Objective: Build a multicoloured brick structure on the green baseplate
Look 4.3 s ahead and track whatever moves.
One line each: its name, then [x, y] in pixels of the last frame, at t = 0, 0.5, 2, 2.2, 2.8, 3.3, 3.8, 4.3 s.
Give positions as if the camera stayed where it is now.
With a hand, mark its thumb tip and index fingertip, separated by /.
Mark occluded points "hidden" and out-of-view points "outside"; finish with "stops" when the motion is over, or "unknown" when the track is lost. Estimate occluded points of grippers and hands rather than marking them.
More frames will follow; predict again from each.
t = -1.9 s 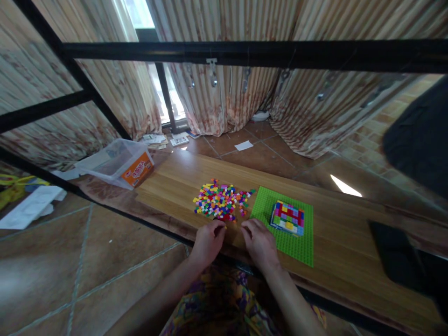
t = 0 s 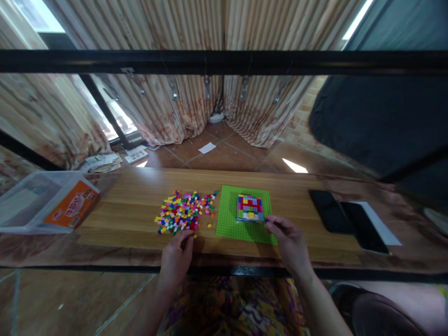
small pale brick: [265, 221] [269, 221] [256, 212] [253, 211] [255, 212] [256, 213] hidden hidden
left hand: [191, 237]/[194, 233] [191, 237]/[194, 233] [191, 237]/[194, 233] [192, 237]/[194, 233] [191, 237]/[195, 233] [192, 237]/[196, 234] [191, 238]/[196, 235] [183, 245]/[188, 241]
right hand: [268, 223]/[268, 219] [272, 225]/[268, 219] [259, 215]/[252, 213] [257, 216]/[249, 211] [259, 215]/[255, 215] [257, 214]/[255, 216] [267, 212]/[266, 209] [227, 238]/[224, 238]

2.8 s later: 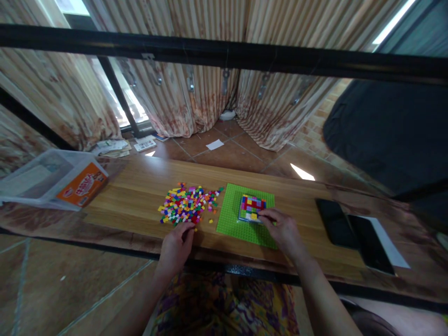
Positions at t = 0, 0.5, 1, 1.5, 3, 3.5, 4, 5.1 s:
small light-coloured brick: hidden hidden hidden hidden hidden hidden [203, 216] [259, 220]
left hand: [192, 230]/[196, 227] [193, 230]/[196, 227] [192, 231]/[196, 229] [183, 236]/[189, 233] [184, 233]/[187, 227] [184, 229]/[186, 227] stops
right hand: [261, 217]/[257, 216] [260, 216]/[257, 217] [271, 215]/[270, 211] [227, 236]/[224, 235] [200, 217]/[196, 218] [196, 217]/[195, 217] [206, 217]/[203, 220] [260, 220]/[257, 218]

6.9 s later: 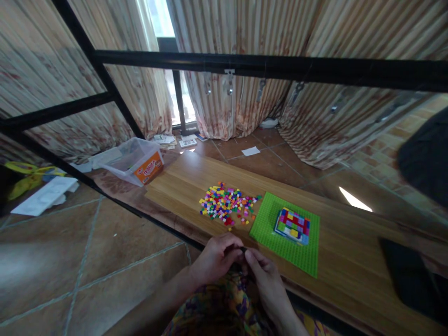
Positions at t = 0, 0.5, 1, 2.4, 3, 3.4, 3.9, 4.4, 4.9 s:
black brick: [244, 250] [240, 234] hidden hidden hidden hidden hidden hidden hidden
left hand: [241, 251]/[243, 253] [227, 237]/[232, 231] [214, 210]/[211, 198] [232, 219]/[234, 227] [225, 211]/[228, 214] [223, 205]/[228, 202] [220, 206]/[223, 202] [220, 223]/[225, 218] [219, 229]/[224, 226]
right hand: [247, 252]/[238, 258] [238, 239]/[238, 235] [241, 203]/[238, 200] [234, 224]/[228, 219] [243, 203]/[238, 202] [241, 197]/[235, 197] [247, 202]/[243, 200] [242, 229]/[239, 227] [231, 219]/[229, 217]

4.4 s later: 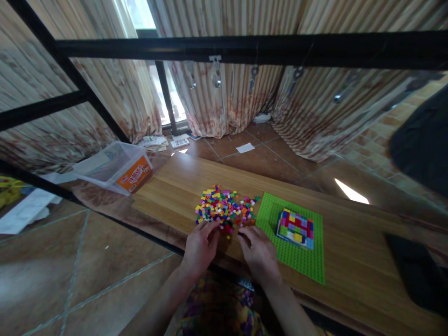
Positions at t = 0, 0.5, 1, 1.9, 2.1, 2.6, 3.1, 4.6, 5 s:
left hand: [216, 232]/[222, 225] [216, 239]/[221, 234] [215, 240]/[222, 234] [221, 239]/[220, 243] [246, 262]/[241, 266] [279, 248]/[283, 242] [288, 241]/[301, 234] [227, 248]/[232, 246] [210, 236]/[214, 235]
right hand: [241, 235]/[238, 234] [228, 227]/[226, 223] [232, 225]/[229, 224] [231, 247]/[225, 241] [244, 267]/[235, 261] [322, 248]/[317, 244] [307, 238]/[304, 235] [306, 276]/[303, 269] [262, 266]/[257, 261]

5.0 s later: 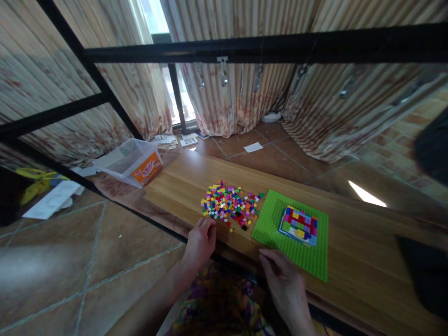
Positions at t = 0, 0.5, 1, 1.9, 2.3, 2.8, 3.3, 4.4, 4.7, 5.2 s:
dark blue brick: hidden hidden hidden [240, 222] [246, 226] [296, 243] [308, 236] stops
green brick: hidden hidden hidden [239, 221] [244, 225] hidden hidden [247, 229] [259, 240] hidden
left hand: [214, 227]/[217, 227] [210, 227]/[214, 221] [211, 228]/[215, 224] [242, 222]/[244, 231] [244, 226]/[245, 237] [236, 220]/[237, 222] [236, 218]/[236, 219] [245, 232]/[247, 229] [258, 244]/[259, 237] [260, 251]/[259, 247]
right hand: [262, 258]/[257, 254] [232, 218]/[229, 219] [235, 219]/[230, 223] [243, 226]/[243, 222] [249, 225]/[247, 228] [295, 247]/[296, 245] [311, 240]/[310, 239] [315, 247]/[313, 241] [275, 248]/[267, 245] [262, 247]/[257, 250]

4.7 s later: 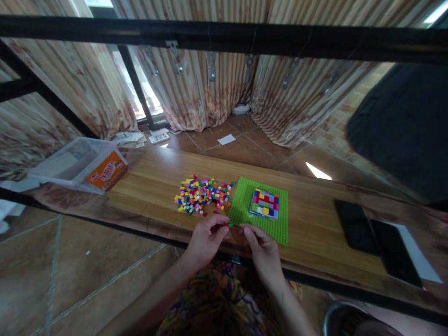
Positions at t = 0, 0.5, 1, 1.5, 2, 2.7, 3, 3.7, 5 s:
red brick: hidden hidden [211, 224] [215, 220] [272, 235] [277, 212] [279, 211] [277, 212] [272, 216]
left hand: [230, 229]/[231, 222] [232, 235]/[231, 231] [212, 225]/[212, 223] [216, 221]/[216, 216] [270, 234]/[270, 233] [264, 223]/[271, 210] [262, 228]/[277, 211] [260, 231]/[275, 212] [205, 226]/[203, 222]
right hand: [245, 229]/[239, 228] [232, 230]/[229, 234] [215, 207]/[211, 208] [220, 226]/[217, 219] [270, 242]/[266, 235] [278, 216]/[274, 211] [279, 216]/[275, 212] [283, 220]/[283, 210] [215, 205]/[213, 203]

